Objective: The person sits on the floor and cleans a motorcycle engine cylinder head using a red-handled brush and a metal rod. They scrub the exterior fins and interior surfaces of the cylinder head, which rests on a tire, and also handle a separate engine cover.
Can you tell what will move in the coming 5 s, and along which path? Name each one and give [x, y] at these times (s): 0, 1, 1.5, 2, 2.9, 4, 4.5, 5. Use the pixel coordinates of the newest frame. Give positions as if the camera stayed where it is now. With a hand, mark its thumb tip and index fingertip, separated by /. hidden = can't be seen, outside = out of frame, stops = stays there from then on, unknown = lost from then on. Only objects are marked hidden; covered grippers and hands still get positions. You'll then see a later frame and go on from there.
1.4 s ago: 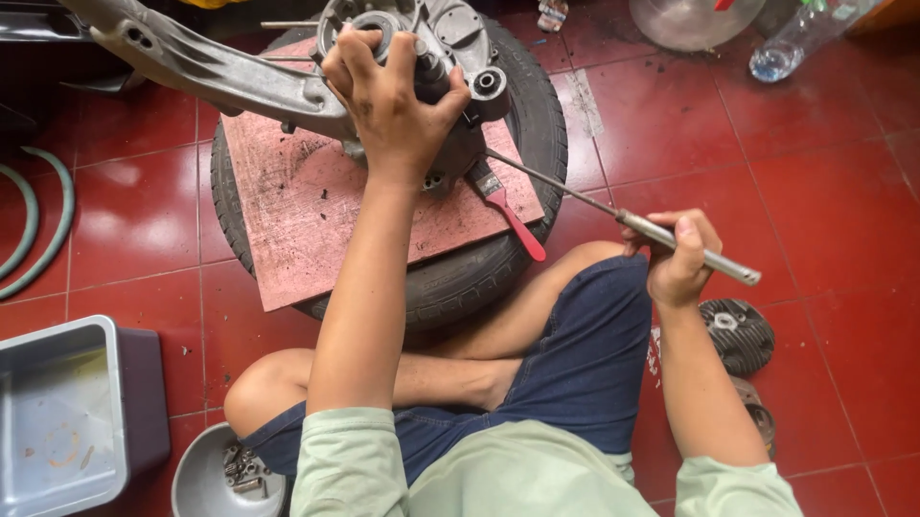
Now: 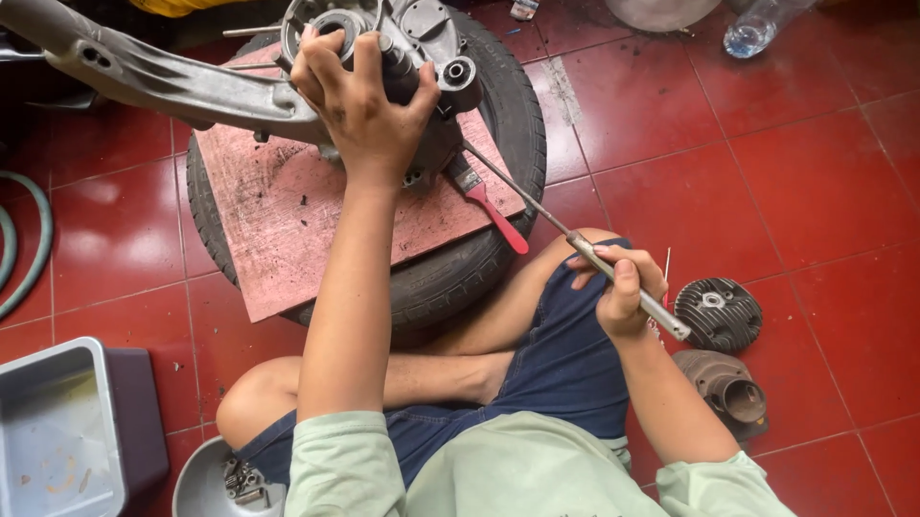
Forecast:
gray metal engine casing with long arm: [356, 83] [365, 80] [363, 80] [364, 81] [364, 82] [376, 82] [369, 81] [365, 85]
long metal rod with silver handle: [578, 241] [608, 211] [605, 224] [606, 218] [596, 222] [594, 240] [629, 203] [596, 232]
left hand: [421, 61]/[380, 42] [432, 69]/[359, 5] [427, 75]/[359, 8] [423, 56]/[360, 5] [430, 59]/[395, 35] [437, 78]/[392, 10] [443, 79]/[396, 31] [433, 79]/[392, 36]
right hand: [626, 262]/[603, 252] [654, 213]/[632, 212] [648, 229]/[628, 224] [650, 223]/[628, 218] [640, 221]/[614, 220] [631, 248]/[600, 240] [680, 200]/[650, 202] [640, 235]/[608, 232]

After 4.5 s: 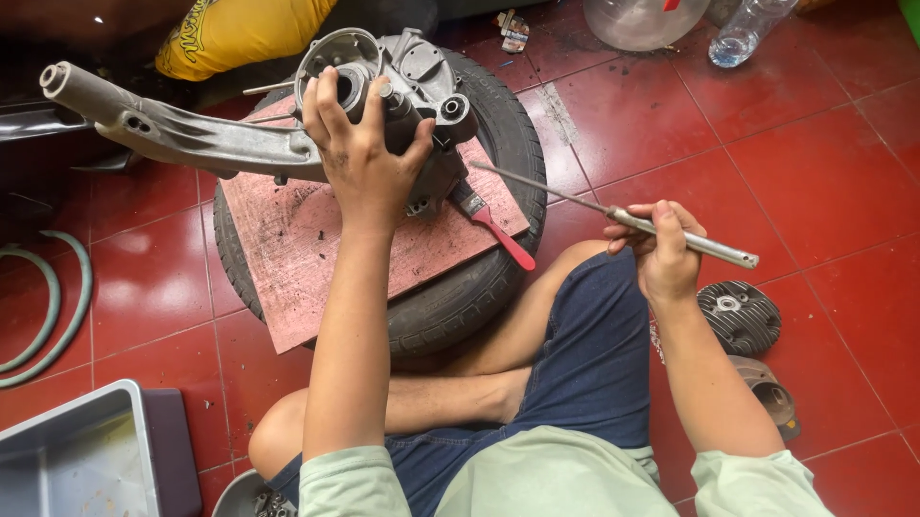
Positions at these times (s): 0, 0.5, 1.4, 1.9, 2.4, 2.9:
gray metal engine casing with long arm: [362, 126] [359, 130] [363, 136] [364, 130] [366, 144] [328, 175]
long metal rod with silver handle: [615, 214] [587, 244] [570, 277] [544, 315] [600, 262] [499, 305]
left hand: [430, 118]/[383, 81] [420, 118]/[379, 85] [381, 148]/[290, 113] [452, 74]/[401, 43] [367, 140]/[370, 149] [261, 189]/[235, 132]
right hand: [663, 206]/[635, 211] [628, 242]/[598, 243] [592, 312]/[581, 285] [559, 335]/[558, 315] [603, 281]/[580, 249] [510, 321]/[493, 300]

